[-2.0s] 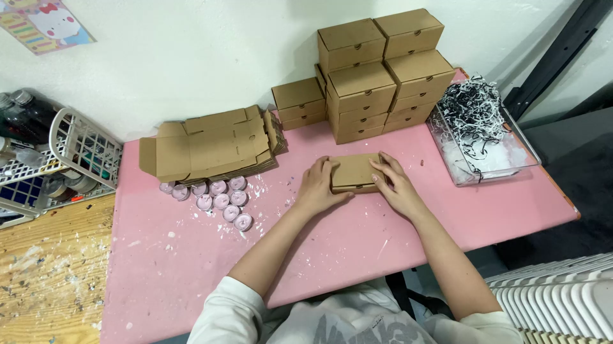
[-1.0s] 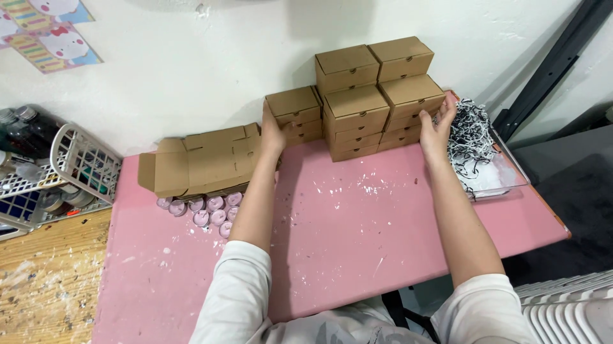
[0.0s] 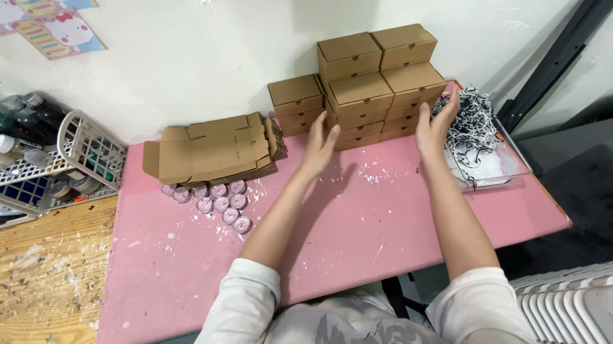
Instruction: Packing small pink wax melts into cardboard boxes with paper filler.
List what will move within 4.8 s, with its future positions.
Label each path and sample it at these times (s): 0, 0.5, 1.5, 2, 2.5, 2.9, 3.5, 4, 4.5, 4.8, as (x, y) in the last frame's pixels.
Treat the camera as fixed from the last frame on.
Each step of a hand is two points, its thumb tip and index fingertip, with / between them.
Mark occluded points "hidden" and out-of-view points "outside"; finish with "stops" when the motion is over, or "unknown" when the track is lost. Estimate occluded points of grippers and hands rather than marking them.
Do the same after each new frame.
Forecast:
foldable brown cardboard box: (211, 148) (206, 152) (308, 141) (363, 152) (336, 178) (346, 166) (336, 182) (337, 189) stops
left hand: (334, 127)/(324, 112) (263, 156)/(256, 152) (341, 194)/(341, 169) (320, 180)/(294, 156) (304, 132)/(311, 116) (324, 169)/(294, 145) (333, 218)/(319, 172) (327, 215)/(316, 173) (330, 227)/(323, 176) (320, 252)/(327, 181)
right hand: (424, 104)/(454, 87) (277, 188)/(268, 163) (360, 154)/(359, 151) (405, 159)/(403, 149) (418, 174)/(376, 160) (375, 183)/(381, 149) (361, 194)/(367, 162) (360, 223)/(357, 168) (343, 209)/(344, 176) (352, 191)/(346, 176)

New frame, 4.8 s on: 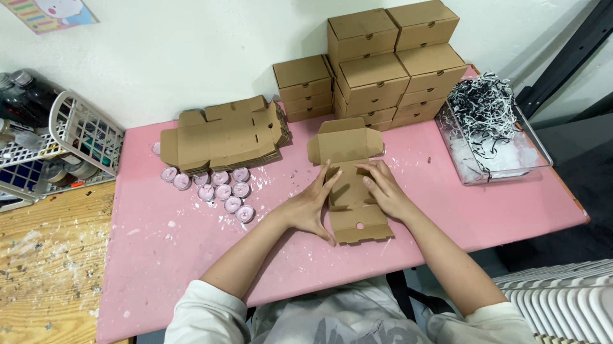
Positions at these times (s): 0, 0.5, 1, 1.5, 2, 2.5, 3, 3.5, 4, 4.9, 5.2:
foldable brown cardboard box: (351, 182) (352, 174) (350, 172) (350, 171) (363, 177) (360, 172) (357, 176) (357, 163) (355, 159) (375, 162) (375, 162)
bunch of black and white shredded paper: hidden hidden hidden hidden hidden hidden hidden hidden hidden (566, 83) (561, 68)
left hand: (329, 244)/(339, 171) (341, 209)/(335, 171) (341, 208)/(334, 204) (342, 215)/(332, 170) (341, 220)/(341, 174) (341, 210)/(333, 169) (346, 202)/(328, 163) (346, 193)/(327, 155) (345, 197)/(323, 156) (475, 149)/(479, 113) (511, 128)/(499, 66)
right hand: (363, 181)/(358, 166) (379, 173)/(364, 160) (357, 203)/(368, 204) (394, 161)/(382, 151) (381, 165)/(382, 160) (383, 163)/(377, 163) (377, 161)/(371, 158) (381, 152)/(374, 148) (495, 117)/(516, 103) (577, 90)/(582, 78) (579, 71)/(583, 56)

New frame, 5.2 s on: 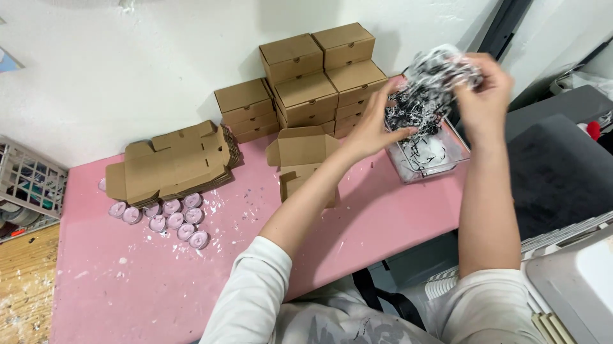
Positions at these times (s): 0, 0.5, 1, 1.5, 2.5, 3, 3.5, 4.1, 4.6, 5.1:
bunch of black and white shredded paper: (441, 76) (345, 114) (288, 138) (310, 156) (303, 173) (303, 187) (307, 188) stops
left hand: (414, 129)/(395, 79) (332, 108)/(342, 87) (285, 122)/(287, 109) (305, 151)/(313, 136) (292, 178)/(299, 159) (286, 183)/(290, 172) (299, 195)/(296, 193) (319, 200)/(316, 199) stops
right hand: (456, 77)/(455, 65) (361, 144)/(352, 118) (442, 86)/(438, 87) (320, 169)/(317, 132) (317, 174)/(311, 157) (319, 182)/(312, 173) (319, 188)/(318, 182) (420, 144)/(413, 147) (416, 128)/(416, 115) (417, 146)/(421, 144)

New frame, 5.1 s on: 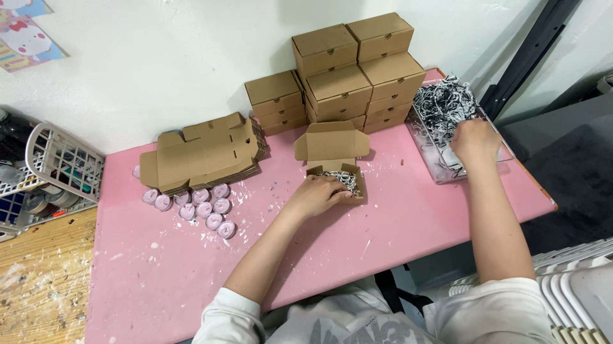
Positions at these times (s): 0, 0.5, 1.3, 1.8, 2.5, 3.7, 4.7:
bunch of black and white shredded paper: (341, 182) (348, 183) (313, 188) stops
small clear plastic bag: hidden hidden (408, 152) (348, 198) (311, 205) (272, 162) (257, 177)
round pink wax melt: (226, 229) (226, 229) (226, 229) (226, 229) (226, 229) (226, 229) (291, 176)
left hand: (347, 195)/(345, 193) (354, 194)/(350, 186) (385, 169)/(383, 138) (324, 190)/(318, 178) (299, 185)/(296, 178) (246, 157)/(245, 157) (240, 159)/(235, 164)
right hand: (456, 143)/(460, 141) (443, 148)/(446, 147) (429, 143)/(437, 128) (341, 182)/(343, 169) (315, 190)/(306, 177) (300, 205)/(298, 208) (293, 190)/(294, 167)

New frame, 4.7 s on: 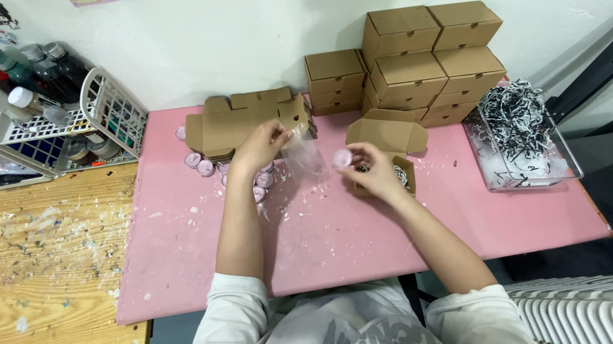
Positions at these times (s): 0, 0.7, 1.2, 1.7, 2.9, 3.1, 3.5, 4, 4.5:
small clear plastic bag: (305, 155) (365, 189) (366, 190) (372, 174) (395, 142) (392, 162) (380, 169) (389, 168) (389, 168)
round pink wax melt: (342, 159) (369, 151) (364, 164) (366, 180) (408, 151) (407, 164) (394, 174) (400, 171) (400, 171)
left hand: (291, 133)/(284, 138) (348, 180)/(345, 175) (353, 181)/(352, 176) (355, 164)/(352, 160) (353, 146)/(348, 146) (354, 152)/(346, 138) (368, 193)/(352, 147) (369, 197)/(349, 151) (368, 204)/(352, 156)
right hand: (340, 174)/(344, 150) (374, 164)/(371, 141) (371, 168)/(361, 154) (374, 162)/(369, 148) (403, 148)/(405, 136) (398, 161)/(396, 155) (382, 172)/(383, 166) (405, 157)/(405, 158) (400, 160)/(396, 163)

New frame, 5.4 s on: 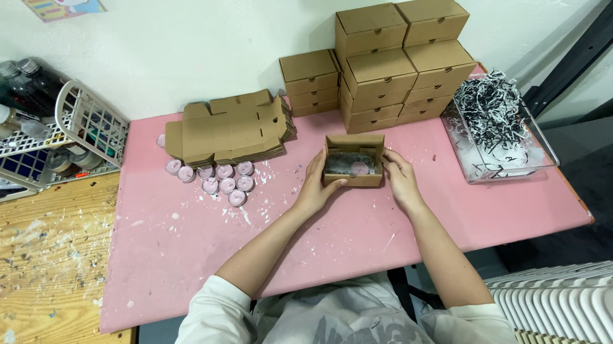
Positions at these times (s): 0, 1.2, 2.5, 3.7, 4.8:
foldable brown cardboard box: (353, 162) (352, 162) (305, 104) (314, 52) (314, 52)
flat brown cardboard box blank: (227, 128) (227, 128) (227, 128) (219, 128) (338, 154)
left hand: (344, 182)/(323, 145) (337, 171)/(325, 149) (306, 131)/(277, 89) (274, 143)/(271, 135) (358, 205)/(364, 203)
right hand: (389, 162)/(380, 149) (366, 167)/(369, 152) (370, 165)/(365, 154) (282, 157)/(278, 138) (410, 120)/(371, 129)

